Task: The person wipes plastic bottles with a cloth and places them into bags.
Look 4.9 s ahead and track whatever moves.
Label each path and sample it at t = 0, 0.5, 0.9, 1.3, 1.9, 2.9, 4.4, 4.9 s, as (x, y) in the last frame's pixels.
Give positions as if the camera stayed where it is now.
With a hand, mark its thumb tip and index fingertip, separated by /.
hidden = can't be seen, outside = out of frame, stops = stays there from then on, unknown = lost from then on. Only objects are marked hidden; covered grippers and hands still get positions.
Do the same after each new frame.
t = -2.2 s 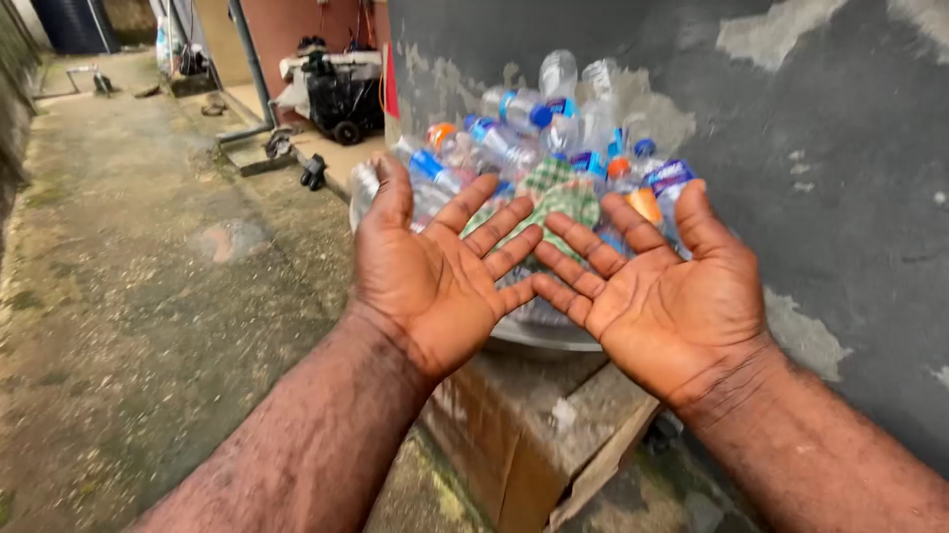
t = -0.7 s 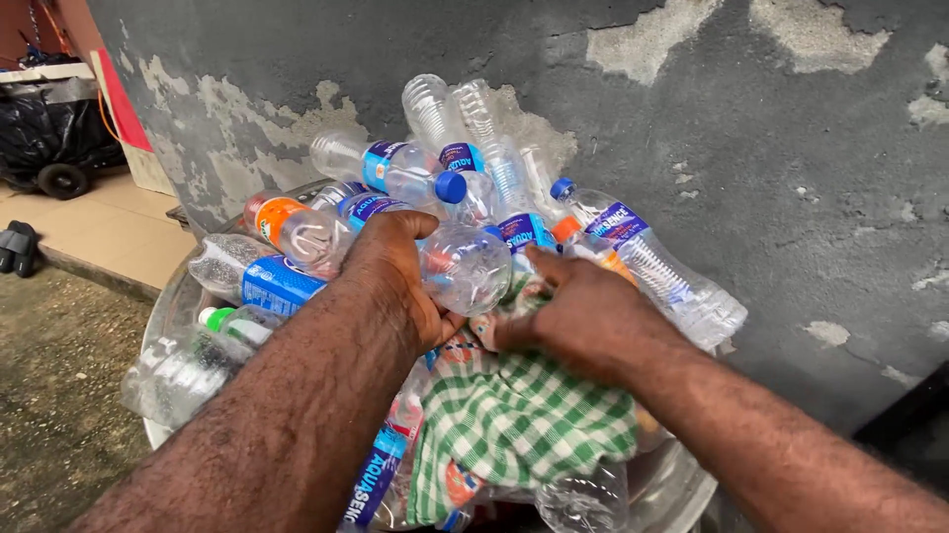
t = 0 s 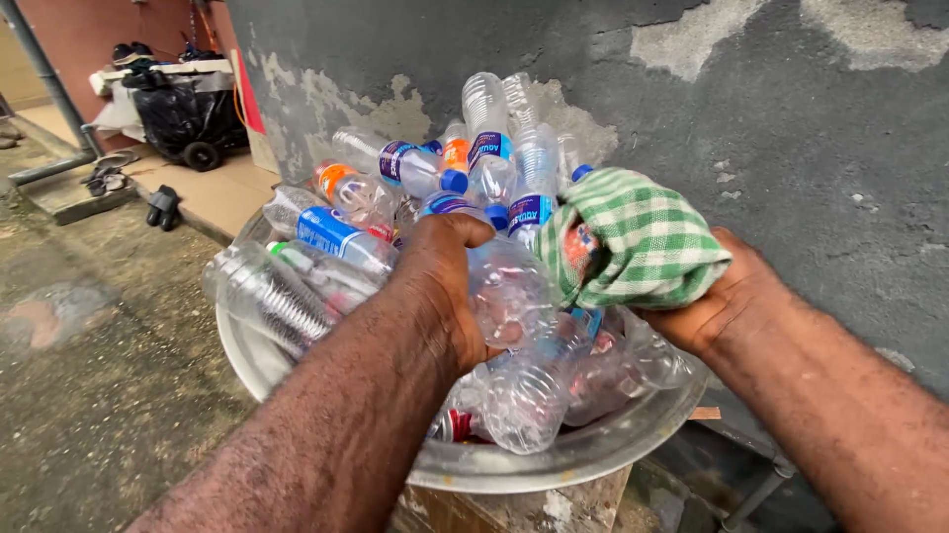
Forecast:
clear Aquasence bottle with blue cap: (497, 274) (557, 289) (550, 258) (542, 260) (581, 260) (580, 249) (551, 244) (550, 251)
green and white checked cloth: (635, 241) (611, 270) (581, 258) (550, 205) (620, 239) (633, 245) (622, 275) (589, 236)
left hand: (491, 226)/(500, 249) (579, 259)/(568, 289) (559, 268)/(527, 255) (562, 280)/(506, 224) (590, 336)/(537, 230) (603, 236)/(551, 206) (540, 179)/(548, 225) (569, 198)/(561, 202)
right hand: (659, 220)/(629, 213) (590, 215)/(565, 216) (575, 227)/(572, 212) (540, 207)/(541, 187) (616, 202)/(622, 188) (638, 157)/(608, 179) (605, 197)/(593, 228) (596, 177)/(575, 169)

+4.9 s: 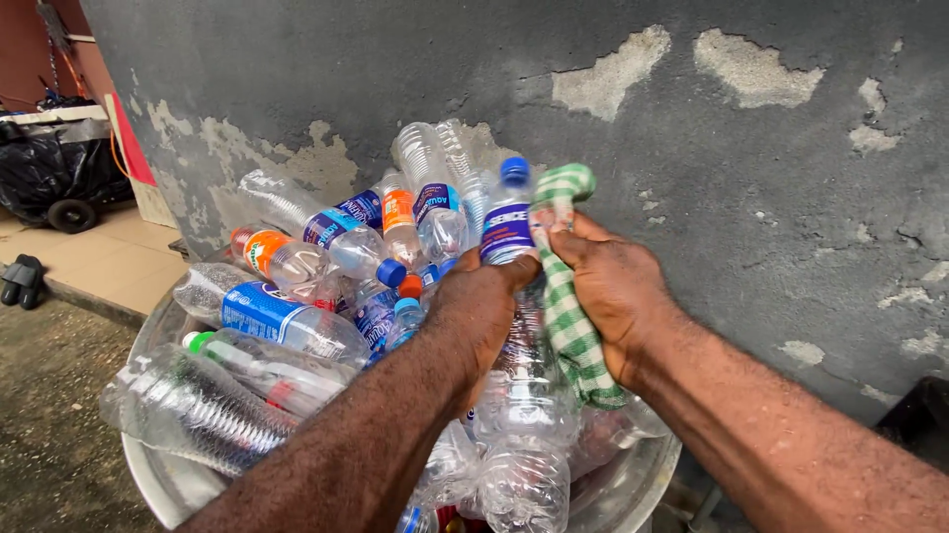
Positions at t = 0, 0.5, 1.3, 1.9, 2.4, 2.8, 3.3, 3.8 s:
clear Aquasence bottle with blue cap: (519, 303) (518, 306) (412, 272) (458, 252) (533, 277) (592, 307) (760, 375) outside
green and white checked cloth: (571, 296) (576, 290) (510, 364) (482, 403) stops
left hand: (538, 252)/(524, 252) (520, 259)/(532, 280) (367, 226)/(398, 240) (421, 210)/(443, 218) (423, 206)/(440, 229) (390, 237)/(446, 253) (569, 276)/(607, 274) (717, 334)/(748, 339)
right hand: (559, 226)/(533, 217) (561, 228)/(536, 220) (491, 264)/(462, 278) (517, 251)/(521, 240) (662, 243)/(609, 281) (744, 292)/(697, 297) outside/(905, 395) outside

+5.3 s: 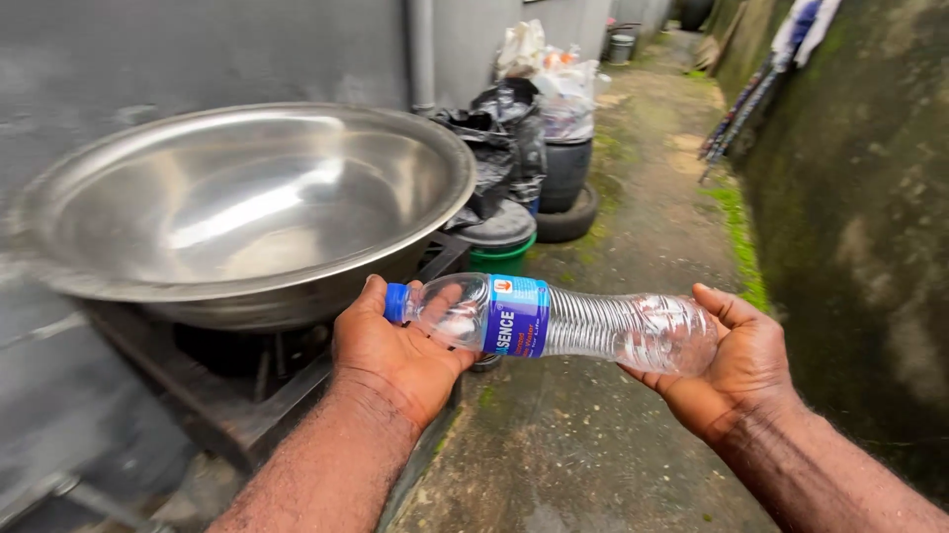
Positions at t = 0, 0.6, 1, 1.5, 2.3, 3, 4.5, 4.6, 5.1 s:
clear Aquasence bottle with blue cap: (556, 321) (660, 221) (676, 191) (683, 130) (618, 71) (567, 45) (528, 43) (524, 43) (505, 56)
left hand: (372, 277)/(427, 281) (507, 154)/(552, 201) (567, 130)/(592, 177) (622, 95)/(621, 136) (582, 50)/(588, 67) (531, 26)/(541, 50) (482, 64)/(492, 87) (480, 66)/(490, 88) (479, 71)/(485, 94)
right hand: (697, 285)/(661, 292) (784, 219)/(741, 233) (778, 189)/(741, 200) (764, 115)/(728, 130) (677, 55)/(656, 69) (614, 33)/(598, 42) (537, 22)/(534, 32) (531, 20)/(529, 30) (505, 36)/(499, 46)

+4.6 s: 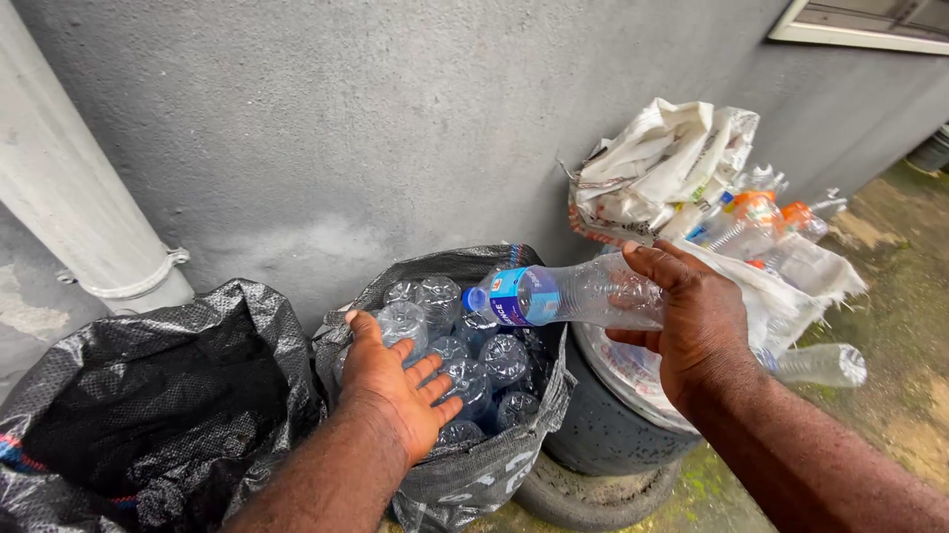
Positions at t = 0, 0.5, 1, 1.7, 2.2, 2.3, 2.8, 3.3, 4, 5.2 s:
clear Aquasence bottle with blue cap: (575, 295) (524, 269) (540, 247) (535, 236) (535, 238) (536, 236) (530, 244) (525, 250) (517, 278) (520, 319)
black woven sack with white lettering: (452, 388) (452, 388) (452, 388) (454, 341) (462, 348) (468, 349) (473, 343) (458, 353) (434, 352) (467, 343)
left hand: (350, 311)/(409, 345) (358, 313)/(406, 341) (393, 303)/(426, 324) (454, 313)/(459, 337) (445, 306)/(437, 352) (447, 310)/(438, 353) (449, 296)/(442, 340) (454, 320)/(452, 377) (466, 373)/(438, 390) (549, 377)/(493, 351)
right hand: (639, 248)/(643, 242) (556, 211)/(541, 218) (562, 182)/(539, 173) (552, 172)/(524, 164) (546, 169)/(524, 169) (547, 170)/(526, 169) (545, 170)/(521, 178) (539, 179)/(519, 192) (496, 218)/(488, 220) (493, 279)/(485, 277)

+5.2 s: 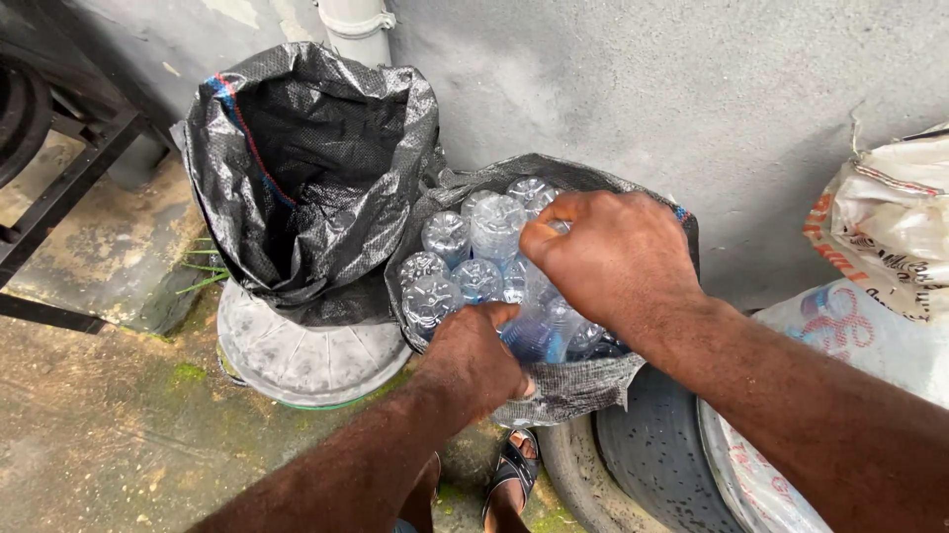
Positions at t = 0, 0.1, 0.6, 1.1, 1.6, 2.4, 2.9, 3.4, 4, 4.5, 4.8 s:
clear Aquasence bottle with blue cap: (546, 303) (552, 291) (531, 287) (589, 246) (616, 278) (678, 167) (683, 193) (716, 211) (673, 218) (653, 223) (609, 203)
black woven sack with white lettering: (526, 296) (527, 295) (549, 295) (531, 295) (531, 311) (567, 329) (562, 356) (573, 369) (577, 347) (562, 335) (534, 305)
left hand: (534, 391)/(515, 317) (548, 363)/(525, 321) (537, 367)/(504, 312) (508, 283)/(518, 253) (530, 355)/(526, 310) (543, 277)/(540, 297) (582, 229)/(542, 187) (619, 216)/(608, 216) (634, 159)/(618, 158) (627, 180)/(624, 155) (564, 111)/(559, 134)
right hand: (543, 233)/(552, 229) (538, 230)/(560, 219) (518, 228)/(528, 187) (604, 168)/(626, 121) (682, 155)/(672, 141) (768, 72)/(810, 28) (747, 113)/(798, 77) (796, 138)/(849, 96) (701, 190)/(755, 146) (704, 219)/(770, 169) (751, 195)/(779, 172)

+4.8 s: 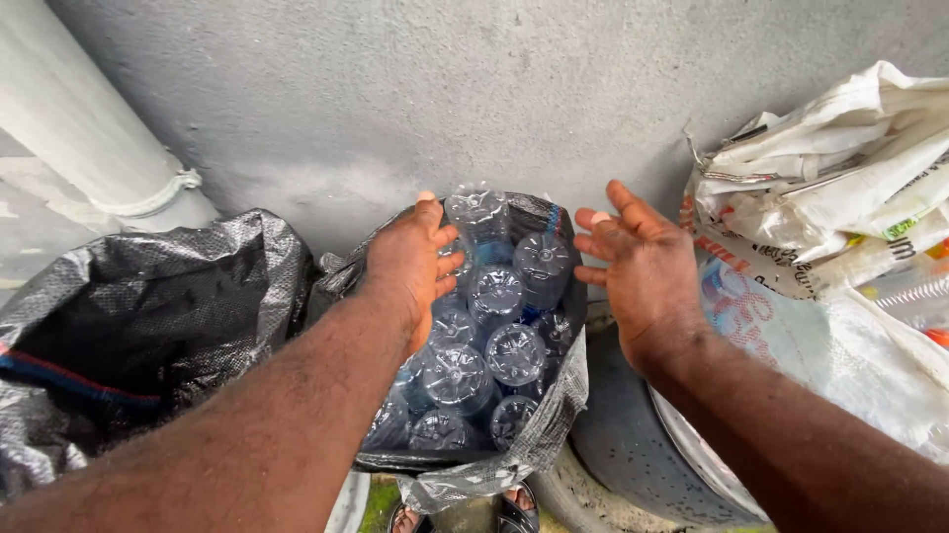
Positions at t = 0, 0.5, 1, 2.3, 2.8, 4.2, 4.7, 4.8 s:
left hand: (425, 198)/(434, 211) (287, 246)/(413, 256) (156, 380)/(374, 328) unknown
right hand: (597, 220)/(615, 189) (618, 214)/(567, 238) (644, 266)/(521, 284) unknown

